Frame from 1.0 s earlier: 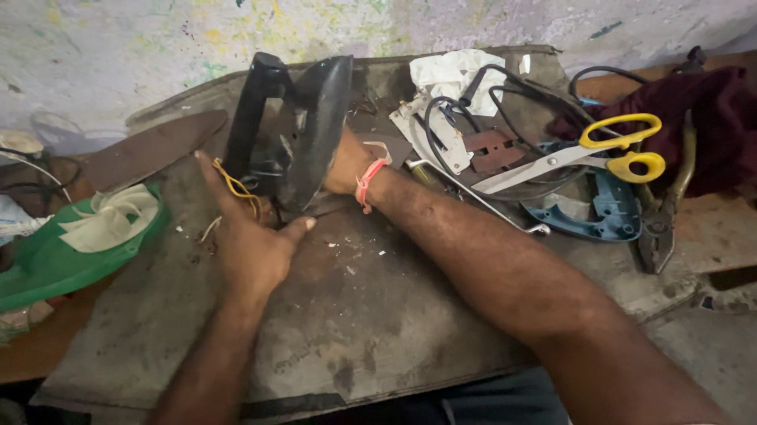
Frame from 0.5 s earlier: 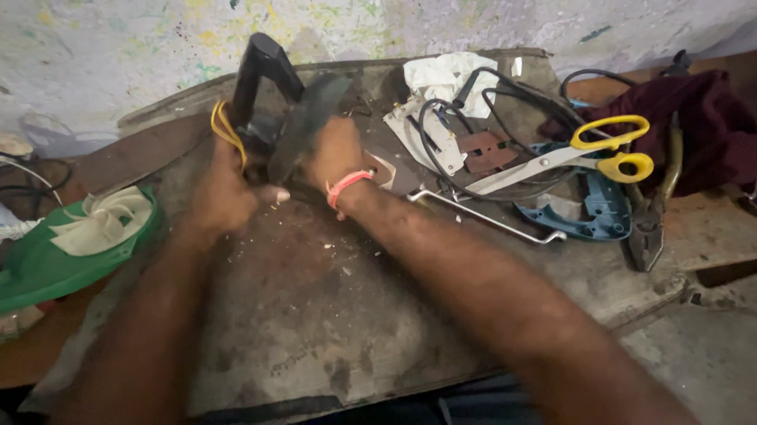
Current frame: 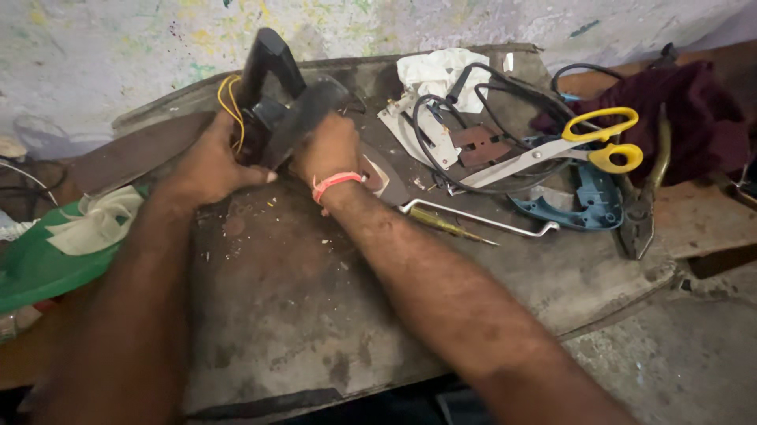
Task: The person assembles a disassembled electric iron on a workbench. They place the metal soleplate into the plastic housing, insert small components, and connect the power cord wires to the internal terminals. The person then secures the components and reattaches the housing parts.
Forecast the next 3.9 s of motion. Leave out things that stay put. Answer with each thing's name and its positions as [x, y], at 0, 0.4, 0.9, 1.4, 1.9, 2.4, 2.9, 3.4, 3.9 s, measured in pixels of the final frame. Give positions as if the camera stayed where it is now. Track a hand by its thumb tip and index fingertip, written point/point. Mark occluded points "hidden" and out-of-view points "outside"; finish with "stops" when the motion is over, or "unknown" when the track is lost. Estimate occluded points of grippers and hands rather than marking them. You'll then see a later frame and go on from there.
black iron housing with handle: [284, 104] [285, 107] [270, 91] [269, 84] [268, 86] stops
metal iron soleplate with rusty pressure plate: [364, 175] [360, 173] [322, 174] stops
left hand: [269, 176]/[252, 111] [264, 113]/[248, 81] [253, 103]/[249, 103] [255, 102]/[243, 92] [251, 105]/[250, 101] [250, 103]/[250, 96] [250, 106]/[248, 100] stops
right hand: [298, 145]/[313, 138] [283, 131]/[297, 127] [292, 129]/[296, 103] [290, 129]/[303, 114] [293, 130]/[298, 114] [312, 131]/[302, 120] [324, 120]/[318, 110] [416, 201]/[405, 190] [405, 222]/[404, 202]

